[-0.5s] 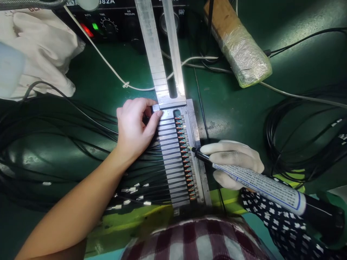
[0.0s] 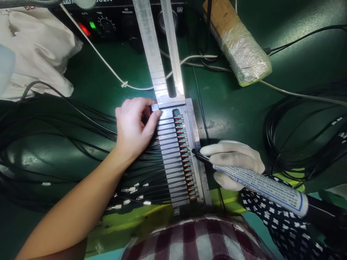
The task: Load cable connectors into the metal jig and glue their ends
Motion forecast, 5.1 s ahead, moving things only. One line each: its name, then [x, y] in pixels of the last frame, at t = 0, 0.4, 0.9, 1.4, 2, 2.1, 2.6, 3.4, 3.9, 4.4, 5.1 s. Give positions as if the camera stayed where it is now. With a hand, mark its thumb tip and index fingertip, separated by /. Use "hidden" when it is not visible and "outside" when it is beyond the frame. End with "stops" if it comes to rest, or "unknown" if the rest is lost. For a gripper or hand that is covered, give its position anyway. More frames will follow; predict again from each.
glue syringe with white label: [268, 188] [267, 187] [268, 186] [268, 195] [271, 198] [270, 197] [267, 193] [270, 200] [270, 201] [272, 204] [269, 200]
right hand: [214, 164]/[210, 165] [213, 163]/[210, 165] [213, 163]/[212, 164] [211, 170]/[211, 171] [214, 170]/[212, 173] [212, 171]/[212, 173] [213, 167]/[209, 169] [212, 173]/[212, 174] [212, 176]/[212, 175] [216, 176]/[214, 179] [214, 173]/[212, 174]

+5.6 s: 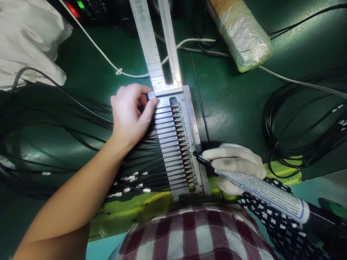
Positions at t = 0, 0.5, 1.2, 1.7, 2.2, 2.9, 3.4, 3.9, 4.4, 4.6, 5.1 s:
glue syringe with white label: [269, 194] [267, 190] [268, 190] [267, 188] [275, 201] [269, 199] [270, 199] [267, 196] [271, 208] stops
right hand: [212, 169]/[214, 169] [213, 165]/[212, 169] [215, 164]/[212, 168] [214, 164]/[212, 167] [219, 173]/[217, 176] [213, 174]/[212, 174] [216, 174]/[213, 175] [212, 171]/[212, 172] [214, 183]/[214, 181] [212, 182]/[213, 178] [216, 182]/[214, 179]

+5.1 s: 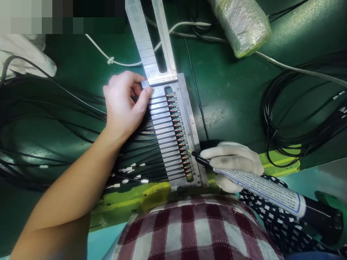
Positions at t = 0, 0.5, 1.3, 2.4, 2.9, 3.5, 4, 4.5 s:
glue syringe with white label: [267, 189] [267, 190] [265, 187] [267, 198] [269, 198] [266, 194] [268, 204] [269, 206]
right hand: [212, 169]/[211, 166] [210, 170]/[209, 167] [210, 167]/[210, 165] [212, 174]/[212, 174] [213, 177]/[213, 174] [213, 171]/[213, 172] [214, 178]/[214, 178] [212, 186]/[215, 182]

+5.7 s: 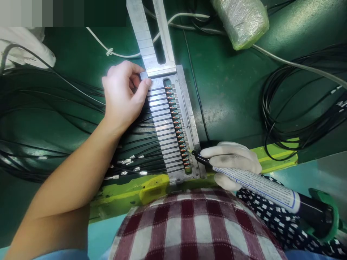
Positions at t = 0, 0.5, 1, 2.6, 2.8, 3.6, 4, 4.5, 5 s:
glue syringe with white label: [264, 187] [267, 199] [266, 197] [267, 206] [267, 205] [269, 208] [266, 204] [272, 214] [268, 211]
right hand: [213, 165]/[211, 167] [214, 179]/[213, 174] [213, 177]/[211, 173] [215, 183]/[214, 181] [214, 182]/[213, 181] [215, 188]/[215, 183] [215, 182]/[213, 181] [217, 194]/[217, 187] [215, 189]/[214, 186]

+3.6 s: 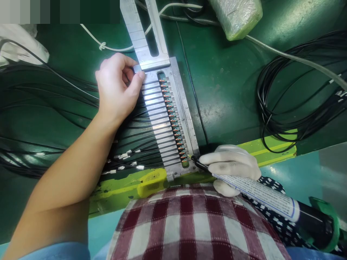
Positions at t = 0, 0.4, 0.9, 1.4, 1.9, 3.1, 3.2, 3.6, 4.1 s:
glue syringe with white label: [264, 194] [261, 191] [267, 200] [263, 198] [264, 201] [265, 206] [264, 205] [265, 205] hidden
right hand: [211, 178]/[210, 173] [211, 173]/[209, 171] [213, 184]/[212, 177] [211, 179]/[210, 176] [211, 184]/[211, 178] [212, 190]/[211, 182] stops

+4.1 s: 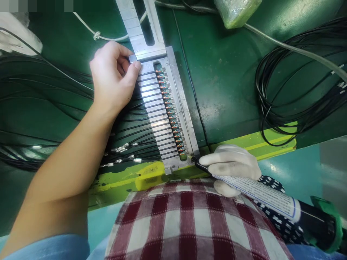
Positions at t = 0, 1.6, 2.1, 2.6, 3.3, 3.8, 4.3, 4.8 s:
plastic-wrapped cardboard sleeve: [237, 7] [237, 7] outside [93, 104] [124, 127] [158, 105] [228, 51] hidden
metal jig with hinged slotted lid: [165, 109] [165, 109] [165, 109] [165, 109] [165, 109] [165, 109] [165, 109] [174, 116]
left hand: [142, 69]/[135, 62] [206, 33]/[212, 21] [235, 40]/outside outside [36, 179]/[62, 142] [111, 162]/[125, 114] [117, 125]/[115, 112] [126, 119]/[128, 111]

